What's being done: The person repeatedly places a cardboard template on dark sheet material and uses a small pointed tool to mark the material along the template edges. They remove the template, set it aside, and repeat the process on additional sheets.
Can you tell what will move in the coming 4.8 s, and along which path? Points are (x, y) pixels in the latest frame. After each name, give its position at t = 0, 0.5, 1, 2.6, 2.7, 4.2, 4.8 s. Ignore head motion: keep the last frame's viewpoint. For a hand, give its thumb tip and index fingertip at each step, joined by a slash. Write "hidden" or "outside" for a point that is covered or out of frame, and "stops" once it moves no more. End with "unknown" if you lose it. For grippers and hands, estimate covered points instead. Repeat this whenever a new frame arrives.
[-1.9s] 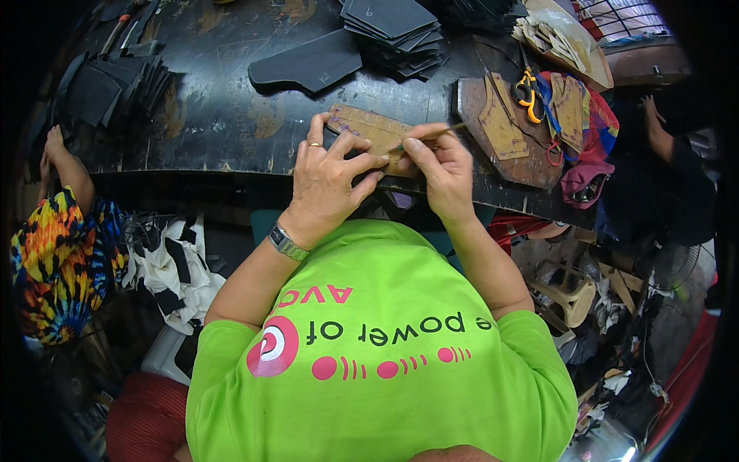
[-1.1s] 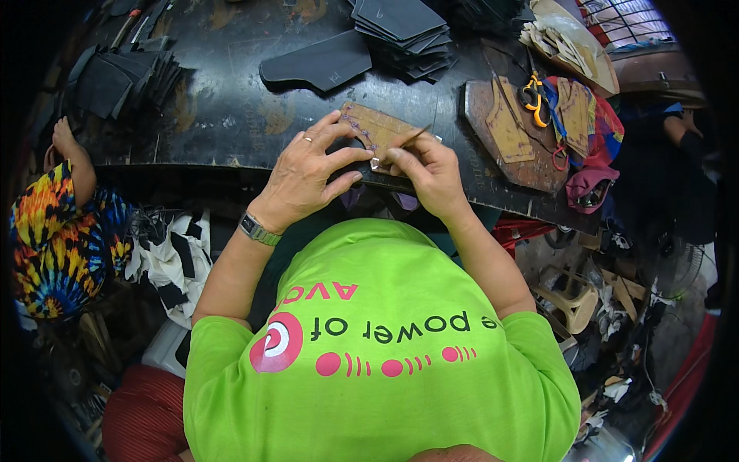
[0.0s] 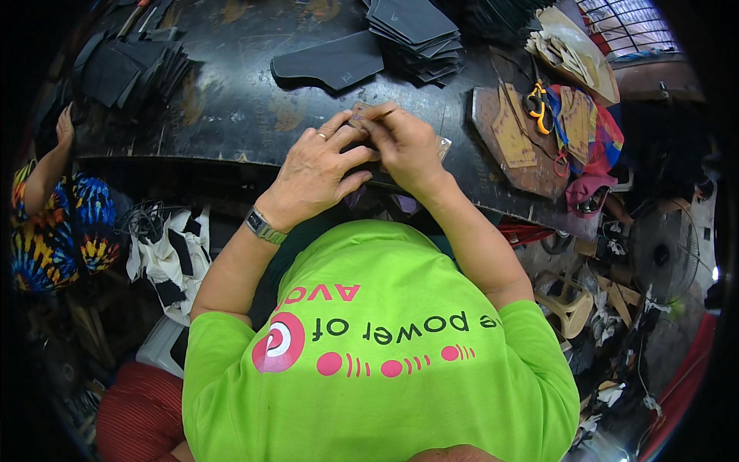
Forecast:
brown cardboard template: (390, 139) (389, 137) (388, 142) outside outside (403, 121) (381, 140)
thin pointed marking tool: (372, 117) (375, 106) (387, 90) hidden hidden hidden hidden
dark cut sheet piece: (333, 61) (333, 61) (333, 61) (333, 61) (333, 61) (362, 134) (377, 141)
left hand: (363, 175)/(368, 155) (363, 176)/(369, 155) (365, 177)/(372, 154) (333, 114)/(332, 106) (333, 115)/(331, 107) (334, 144)/(332, 119) (333, 128)/(337, 109)
right hand: (369, 121)/(368, 118) (368, 112)/(368, 109) (371, 99)/(371, 95) (426, 2)/(433, 0) (426, 3)/(436, 1) (441, 127)/(436, 116) (412, 139)/(412, 124)

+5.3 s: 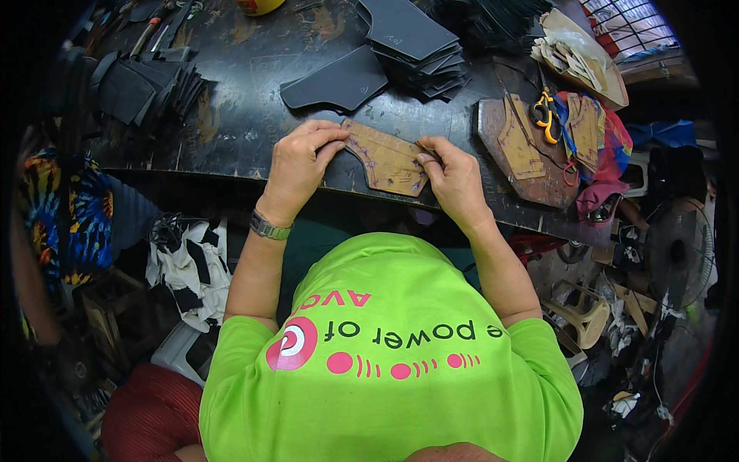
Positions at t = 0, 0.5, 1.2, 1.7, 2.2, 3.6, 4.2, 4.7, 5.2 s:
brown cardboard template: (388, 159) (387, 160) (386, 160) (389, 161) (396, 158) (405, 164) stops
left hand: (340, 143)/(343, 130) (341, 147)/(345, 135) (363, 179)/(361, 157) (360, 187)/(366, 159) (370, 178)/(397, 150) (374, 171)/(403, 150) stops
right hand: (421, 155)/(420, 143) (418, 158)/(419, 142) (418, 158)/(424, 144) (431, 157)/(436, 151) (436, 153)/(440, 152) stops

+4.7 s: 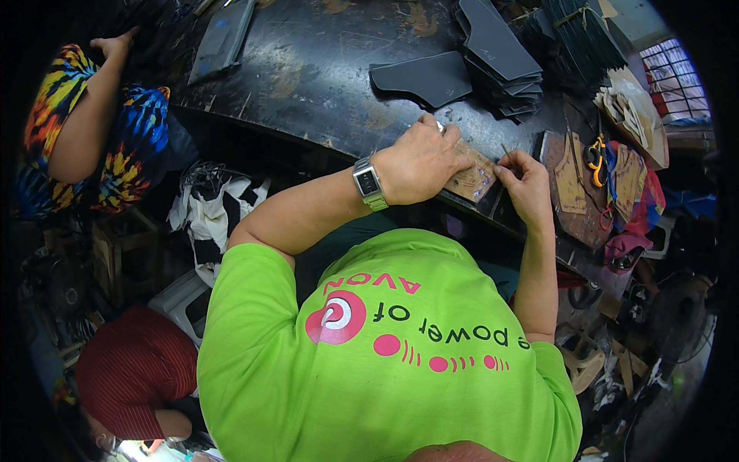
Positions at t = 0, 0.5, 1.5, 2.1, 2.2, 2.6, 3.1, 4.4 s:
brown cardboard template: (468, 172) (468, 172) (461, 168) (459, 168) (460, 169) (459, 167) (459, 168) (448, 152)
thin pointed marking tool: (507, 156) (505, 157) (525, 172) (510, 174) (530, 170) (499, 191) (494, 177) (464, 154)
left hand: (439, 171)/(468, 160) (438, 171)/(467, 159) (430, 174)/(466, 158) (428, 175)/(465, 157) (428, 175)/(465, 157) (431, 170)/(467, 157) (439, 166)/(467, 157) (416, 180)/(434, 154)
right hand: (497, 168)/(501, 167) (497, 167)/(501, 166) (513, 170)/(509, 162) (501, 171)/(499, 170) (508, 172)/(506, 168) (486, 197)/(487, 186) (486, 177)/(485, 172) (451, 161)/(450, 154)

